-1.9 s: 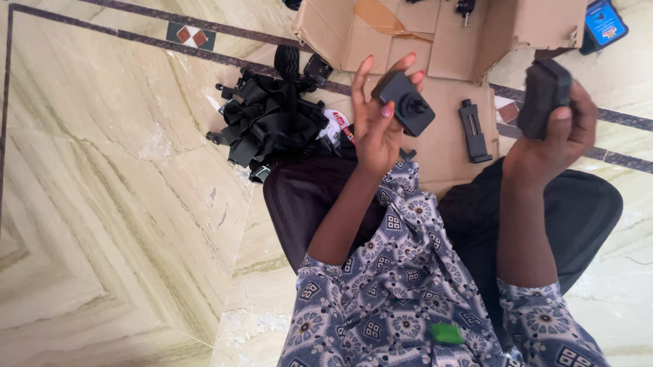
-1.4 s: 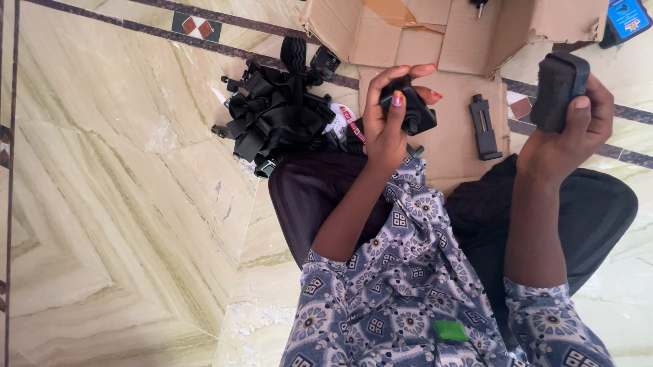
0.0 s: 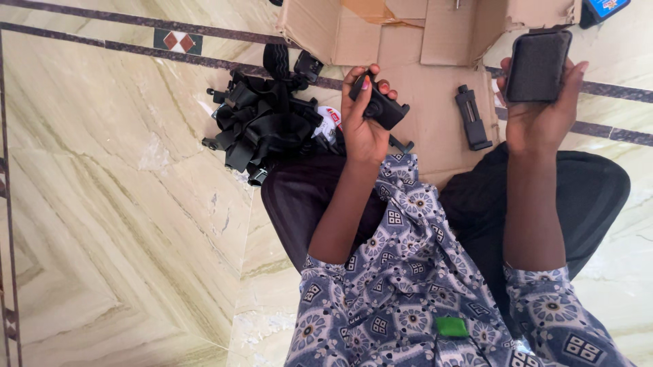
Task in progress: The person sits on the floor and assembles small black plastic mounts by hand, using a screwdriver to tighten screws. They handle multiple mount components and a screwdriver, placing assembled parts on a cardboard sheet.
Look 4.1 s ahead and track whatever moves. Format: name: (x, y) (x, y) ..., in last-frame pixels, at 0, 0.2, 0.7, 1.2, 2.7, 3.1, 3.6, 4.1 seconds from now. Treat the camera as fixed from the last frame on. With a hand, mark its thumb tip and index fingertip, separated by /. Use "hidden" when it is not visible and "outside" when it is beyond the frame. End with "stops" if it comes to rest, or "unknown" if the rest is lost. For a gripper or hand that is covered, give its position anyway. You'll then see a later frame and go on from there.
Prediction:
black case with blue label: (538, 67) (515, 75) (652, 22) outside stops
black phone clamp mount body: (380, 103) (381, 102) (384, 95) (428, 103) (568, 20) (564, 25) (566, 40) (563, 45)
left hand: (366, 84)/(361, 71) (377, 82)/(363, 71) (381, 79)/(367, 70) (412, 89)/(413, 77) (427, 105)/(421, 93) (638, 352)/outside outside (618, 287)/outside
right hand: (580, 71)/(542, 53) (531, 73)/(512, 62) (623, 60)/(641, 44) (421, 113)/(430, 81) (537, 42)/(579, 31) (538, 45)/(575, 34) (534, 55)/(596, 36) (530, 68)/(598, 48)

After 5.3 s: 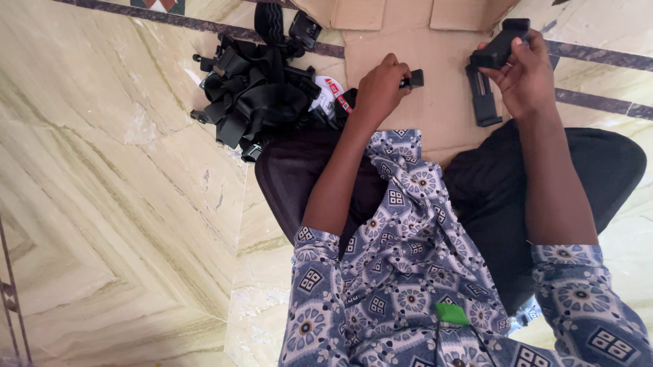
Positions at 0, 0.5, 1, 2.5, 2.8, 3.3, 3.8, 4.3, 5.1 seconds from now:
black phone clamp mount body: (500, 46) (458, 74) (490, 65) (447, 77) (444, 79) (470, 77) (447, 77) (521, 80) (494, 93)
small black L-shaped clamp jaw: (413, 79) (429, 89) (429, 88) (421, 82) (418, 85) (420, 85) (422, 85) (430, 86) (436, 82)
left hand: (408, 94)/(406, 81) (430, 102)/(425, 85) (425, 98)/(422, 81) (437, 94)/(421, 83) (437, 96)/(421, 84) (436, 95)/(420, 81) (435, 95)/(422, 79) (437, 98)/(425, 82) (438, 97)/(429, 81)
right hand: (519, 41)/(519, 31) (452, 95)/(465, 61) (484, 85)/(501, 51) (445, 92)/(448, 60) (441, 95)/(443, 59) (455, 85)/(468, 61) (429, 90)/(449, 67) (509, 88)/(519, 75) unknown

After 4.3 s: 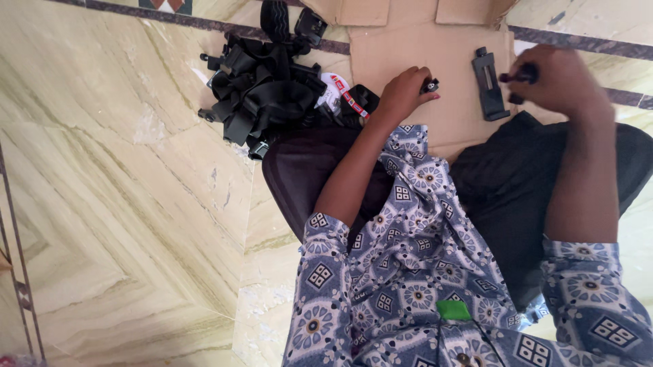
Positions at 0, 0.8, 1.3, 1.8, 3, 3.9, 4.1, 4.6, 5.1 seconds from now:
black phone clamp mount body: (522, 77) (498, 91) (482, 100) (458, 99) (466, 88) (478, 84) (471, 89) (458, 97) (458, 97)
small black L-shaped clamp jaw: (430, 86) (433, 84) (436, 79) (436, 79) (446, 75) (450, 76) (450, 70) (430, 72) (447, 73)
left hand: (438, 97)/(426, 82) (440, 96)/(430, 80) (442, 86)/(432, 75) (438, 83)/(440, 71) (439, 60)/(444, 54) (431, 48)/(434, 44) (438, 58)/(439, 53) (430, 49)/(413, 60) (437, 52)/(438, 53)

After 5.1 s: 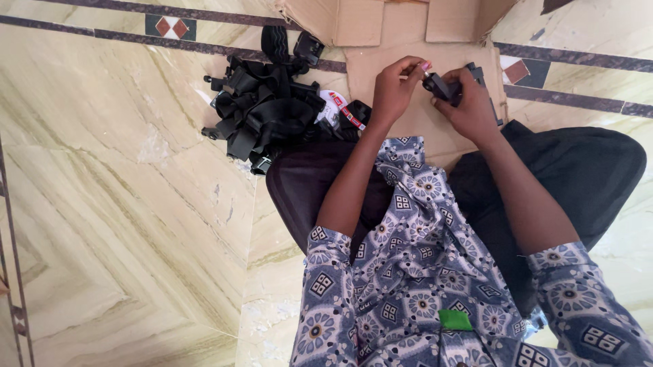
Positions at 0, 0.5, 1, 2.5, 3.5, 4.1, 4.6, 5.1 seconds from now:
small black L-shaped clamp jaw: (437, 86) (438, 89) (437, 95) (443, 79) (404, 113) (421, 94) (429, 89) (430, 85)
small metal screwdriver: (423, 71) (420, 76) (422, 79) (420, 72) (405, 124) (432, 89) (449, 77) (453, 73)
left hand: (426, 66)/(427, 67) (425, 81)/(426, 55) (429, 80)/(425, 61) (421, 71)/(426, 69) (396, 110)/(401, 104) (431, 107)/(424, 87) (436, 102)/(436, 78) (439, 100)/(438, 72)
right hand: (433, 104)/(447, 81) (452, 77)/(441, 80) (452, 80)/(442, 82) (442, 93)/(447, 85) (411, 124)/(407, 116) (431, 89)/(430, 83) (450, 74)/(455, 60) (451, 80)/(470, 61)

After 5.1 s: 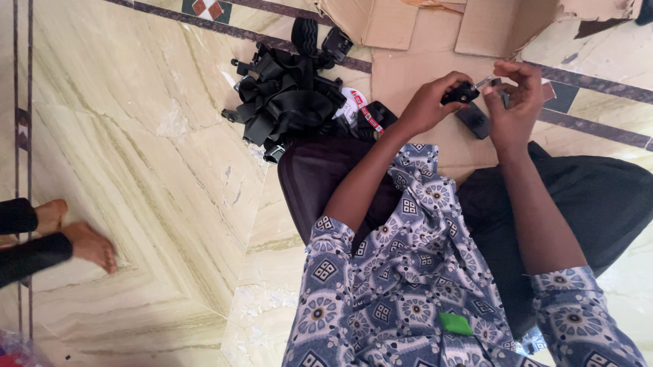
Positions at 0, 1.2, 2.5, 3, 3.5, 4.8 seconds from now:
small black L-shaped clamp jaw: (460, 94) (462, 97) (463, 96) (463, 96) (465, 94) (472, 84)
small metal screwdriver: (487, 84) (487, 84) (490, 81) (492, 80) (496, 77) (504, 67)
right hand: (483, 91)/(505, 73) (486, 88)/(505, 68) (486, 82)/(503, 73) (493, 91)/(503, 69) (486, 88)/(500, 65) (495, 74)/(501, 61)

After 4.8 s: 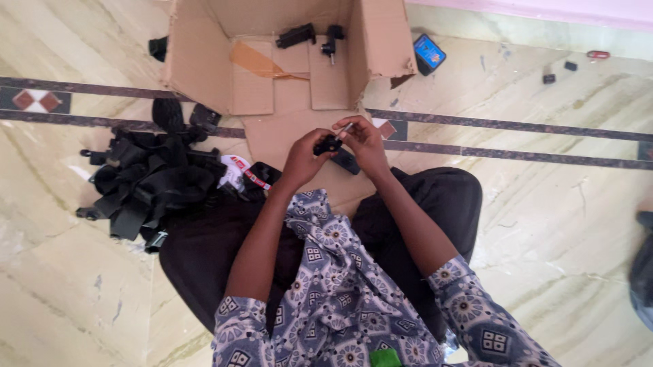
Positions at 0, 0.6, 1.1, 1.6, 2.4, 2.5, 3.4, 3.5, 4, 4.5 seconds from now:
small black L-shaped clamp jaw: (328, 145) (332, 141) (327, 141) (324, 133) stops
left hand: (334, 156)/(331, 137) (339, 152)/(337, 131) (331, 152)/(331, 132) (329, 145)/(327, 124) (327, 145)/(324, 126) (328, 145)/(325, 125) (333, 151)/(327, 128) (335, 151)/(328, 129) (331, 140)/(321, 127) (332, 142)/(324, 126)
right hand: (341, 135)/(341, 125) (348, 130)/(348, 126) (344, 133)/(345, 128) (337, 125)/(340, 119) (344, 122)/(343, 108) (338, 123)/(341, 110) (334, 124)/(340, 112) (333, 125)/(339, 112) (329, 125)/(337, 111) (328, 124)/(332, 119)

